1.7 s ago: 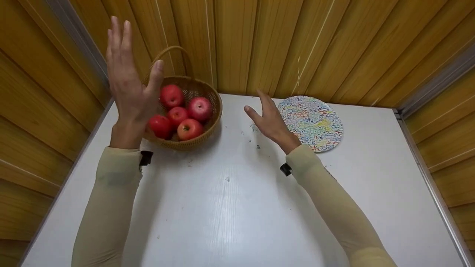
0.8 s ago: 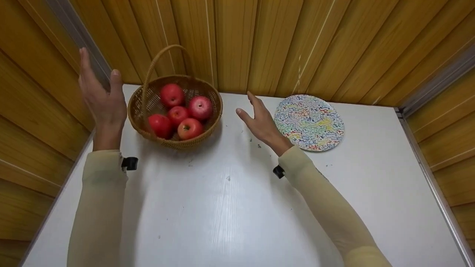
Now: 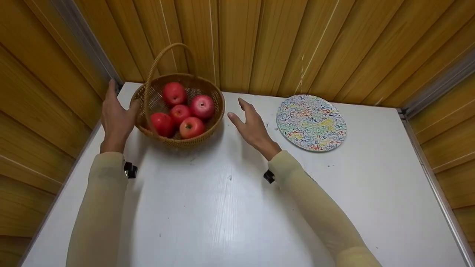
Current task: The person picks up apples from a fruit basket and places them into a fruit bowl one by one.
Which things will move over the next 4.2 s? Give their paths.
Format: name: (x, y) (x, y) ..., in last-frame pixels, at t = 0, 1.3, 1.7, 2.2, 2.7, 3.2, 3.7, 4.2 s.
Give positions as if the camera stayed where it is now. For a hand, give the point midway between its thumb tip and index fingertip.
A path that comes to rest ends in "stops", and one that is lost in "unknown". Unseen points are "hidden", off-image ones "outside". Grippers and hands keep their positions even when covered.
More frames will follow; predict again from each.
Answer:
wicker basket with handle: (178, 111) (178, 110) (178, 109) (181, 109) (188, 110) (196, 110) (203, 110) (209, 110)
pinkish-red apple: (203, 107) (203, 107) (202, 106) (205, 107) (211, 107) (218, 108) (224, 108) (230, 108)
red and yellow apple: (191, 128) (191, 128) (192, 128) (195, 129) (201, 129) (208, 129) (215, 130) (221, 130)
left hand: (128, 90) (137, 106) (138, 105) (141, 103) (148, 102) (157, 102) (164, 103) (170, 103)
right hand: (238, 107) (222, 114) (223, 113) (226, 115) (233, 116) (241, 116) (248, 116) (254, 116)

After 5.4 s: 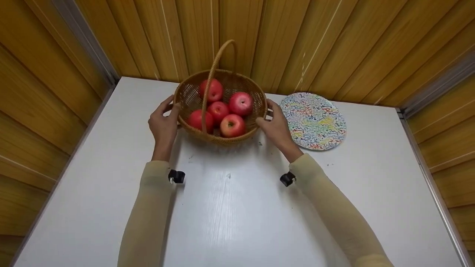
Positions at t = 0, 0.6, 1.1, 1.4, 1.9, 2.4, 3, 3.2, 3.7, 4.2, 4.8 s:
right hand: (266, 111) (267, 111) (266, 112) (266, 112) (262, 102) (249, 102) (243, 105) (243, 105) (244, 104) (242, 104) (244, 98)

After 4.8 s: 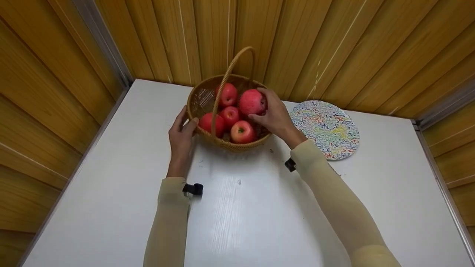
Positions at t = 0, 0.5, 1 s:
pinkish-red apple: (253, 103) (261, 98) (274, 96)
right hand: (257, 104) (267, 99) (280, 98)

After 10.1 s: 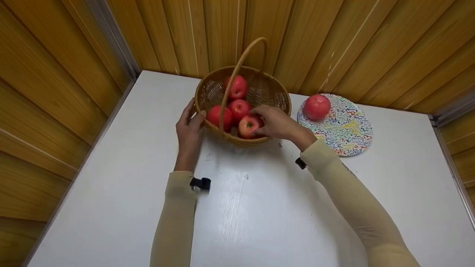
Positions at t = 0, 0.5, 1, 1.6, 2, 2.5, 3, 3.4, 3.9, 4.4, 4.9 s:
red and yellow apple: (251, 127) (251, 129) (252, 128) (251, 120) (256, 106) (269, 100) (289, 96) (310, 98) (326, 103) (343, 106) (347, 113)
right hand: (254, 126) (253, 129) (253, 129) (254, 120) (261, 108) (273, 101) (295, 99) (316, 100) (332, 103) (350, 107) (355, 113)

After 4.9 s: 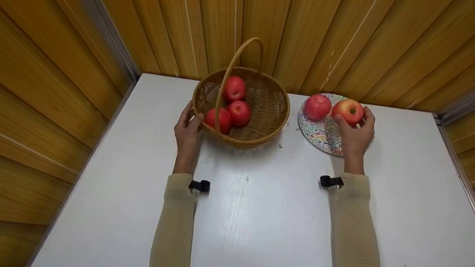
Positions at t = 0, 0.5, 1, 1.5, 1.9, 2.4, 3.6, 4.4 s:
right hand: (356, 113) (354, 117) (354, 113) (354, 110) (350, 107) (350, 106) (343, 102) (305, 108)

